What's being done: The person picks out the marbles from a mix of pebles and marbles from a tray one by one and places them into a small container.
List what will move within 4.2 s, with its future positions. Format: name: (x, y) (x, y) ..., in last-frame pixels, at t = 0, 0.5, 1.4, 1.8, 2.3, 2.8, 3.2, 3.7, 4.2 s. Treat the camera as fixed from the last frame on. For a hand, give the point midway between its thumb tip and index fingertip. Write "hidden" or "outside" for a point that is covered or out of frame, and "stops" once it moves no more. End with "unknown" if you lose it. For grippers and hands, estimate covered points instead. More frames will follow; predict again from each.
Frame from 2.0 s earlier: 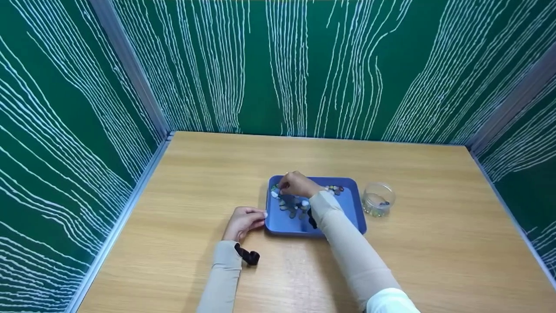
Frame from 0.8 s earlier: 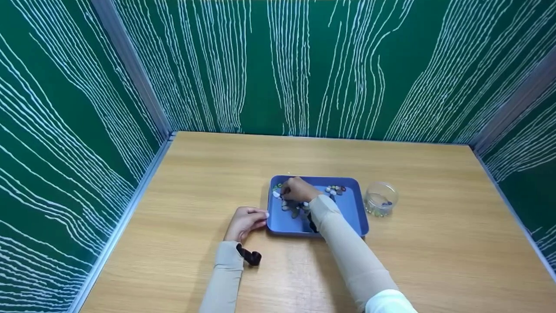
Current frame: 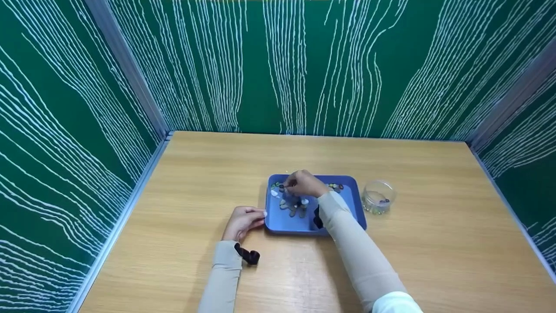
pale green glass marble: (286, 189) (293, 184) (315, 180) (328, 181) (340, 181) (352, 181) (359, 183) (369, 187) (372, 191)
right hand: (296, 187) (304, 184) (327, 179) (338, 179) (352, 179) (363, 180) (371, 182) (381, 185) (385, 191)

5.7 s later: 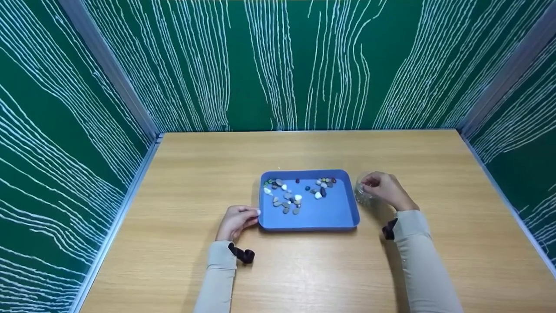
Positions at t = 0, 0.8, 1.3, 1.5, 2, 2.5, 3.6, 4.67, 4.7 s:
right hand: (373, 184) (370, 178) (358, 171) (351, 170) (328, 168) (307, 168) (283, 177) (281, 185) (281, 185)

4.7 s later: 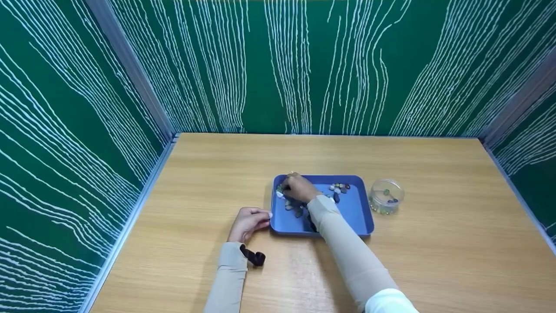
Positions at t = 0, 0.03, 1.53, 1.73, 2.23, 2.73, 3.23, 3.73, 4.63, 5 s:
yellow-green glass marble: (281, 186) (281, 186) (295, 186) (301, 185) (319, 183) (337, 181) (353, 180) (371, 183) (384, 189) hidden
right hand: (294, 189) (294, 189) (306, 184) (312, 182) (329, 182) (349, 179) (365, 180) (382, 182) (397, 189) (396, 187)

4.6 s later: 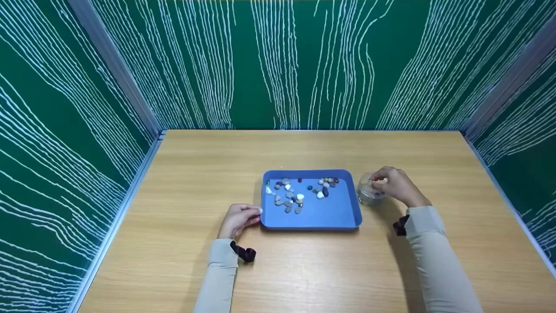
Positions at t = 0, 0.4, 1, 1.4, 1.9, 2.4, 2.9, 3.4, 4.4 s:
right hand: (383, 181) (383, 180) (383, 176) (377, 174) (358, 170) (330, 169) (307, 171) (292, 175) (279, 180)

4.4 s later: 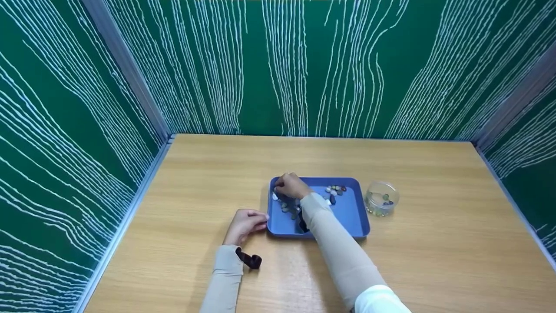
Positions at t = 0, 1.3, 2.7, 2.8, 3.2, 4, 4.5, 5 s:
dark green glass marble: (275, 189) (275, 190) (289, 184) (291, 184) (306, 181) (337, 179) (363, 182) (383, 186)
right hand: (285, 186) (286, 189) (299, 183) (301, 183) (316, 181) (349, 179) (376, 181) (394, 186)

